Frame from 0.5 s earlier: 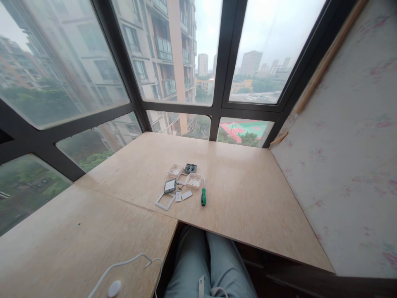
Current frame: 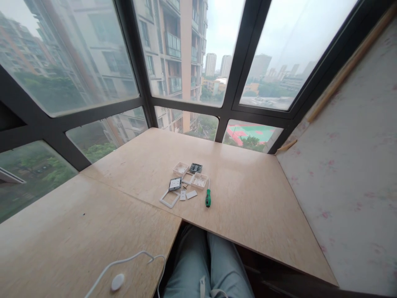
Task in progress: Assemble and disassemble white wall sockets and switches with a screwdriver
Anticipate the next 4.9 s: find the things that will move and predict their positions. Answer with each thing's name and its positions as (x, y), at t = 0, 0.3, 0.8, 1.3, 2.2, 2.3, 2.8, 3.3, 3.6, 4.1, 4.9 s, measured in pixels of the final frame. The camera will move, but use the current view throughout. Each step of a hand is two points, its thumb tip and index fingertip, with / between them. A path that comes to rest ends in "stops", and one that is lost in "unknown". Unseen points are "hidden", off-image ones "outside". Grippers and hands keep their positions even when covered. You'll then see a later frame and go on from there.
white square mounting box: (199, 180) (199, 180) (199, 180) (199, 180) (199, 180) (199, 180) (200, 181) (204, 177) (221, 184) (243, 216) (248, 219)

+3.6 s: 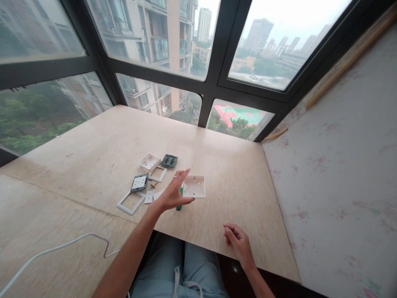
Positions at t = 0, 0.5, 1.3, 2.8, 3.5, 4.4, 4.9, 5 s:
white square mounting box: (194, 186) (217, 224) (223, 223) (219, 224) stops
left hand: (192, 197)/(190, 169) (208, 236)/(223, 204) (220, 237)/(215, 213) (204, 250)/(207, 225) (200, 233)/(197, 234) (193, 220)/(197, 222) stops
right hand: (226, 228)/(223, 227) (230, 220)/(222, 219) (231, 236)/(231, 228) (236, 236)/(232, 227) (236, 229)/(233, 226) (215, 203)/(213, 199) (189, 194)/(187, 191) (182, 193)/(180, 190)

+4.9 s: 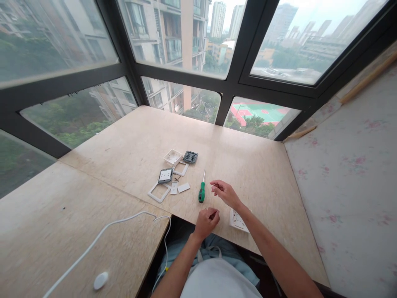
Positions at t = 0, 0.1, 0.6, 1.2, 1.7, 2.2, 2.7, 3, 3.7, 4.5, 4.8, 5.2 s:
dark grey switch module: (190, 157) (190, 157) (190, 157) (190, 157) (195, 157) (232, 180) (250, 215) (245, 217) stops
left hand: (217, 212)/(220, 216) (218, 213)/(220, 216) (218, 214)/(221, 215) (218, 215)/(220, 216) (218, 214)/(219, 216) (218, 215)/(220, 217) (220, 215)/(220, 216) (226, 216)/(225, 213) (241, 229)/(239, 204) (240, 225)/(237, 203) stops
right hand: (213, 187)/(210, 185) (206, 186)/(203, 183) (198, 162)/(197, 163) (190, 166)/(193, 150) (196, 166)/(200, 149) (233, 192)/(240, 169) (253, 229)/(257, 202) (248, 231)/(250, 204) (246, 232)/(248, 206) (248, 229)/(250, 205) stops

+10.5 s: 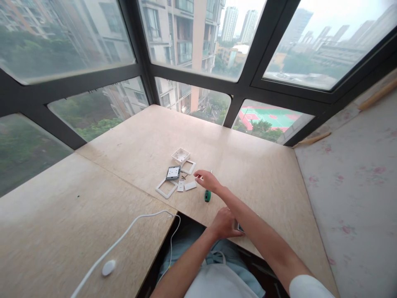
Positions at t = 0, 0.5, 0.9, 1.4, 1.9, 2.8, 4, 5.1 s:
small metal screw: (185, 173) (185, 173) (189, 174) (232, 182) (269, 221) (261, 220) (263, 225) hidden
right hand: (197, 179)/(193, 177) (189, 175)/(189, 178) (194, 179)/(193, 178) (234, 186)/(234, 187) (268, 222)/(268, 225) (264, 223)/(256, 221) (262, 225)/(259, 220) (254, 238)/(255, 217)

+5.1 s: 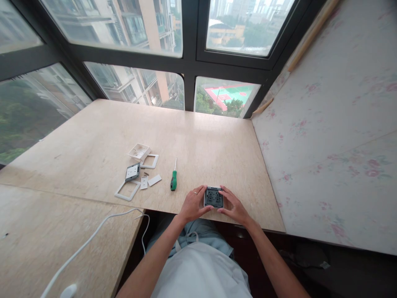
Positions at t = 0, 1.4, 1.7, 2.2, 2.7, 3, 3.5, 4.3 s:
left hand: (213, 208)/(207, 186) (212, 207)/(209, 187) (212, 207)/(209, 187) (213, 207)/(209, 187) (213, 207)/(209, 187) (213, 207)/(209, 187) (213, 208)/(208, 186) (158, 179)/(157, 175)

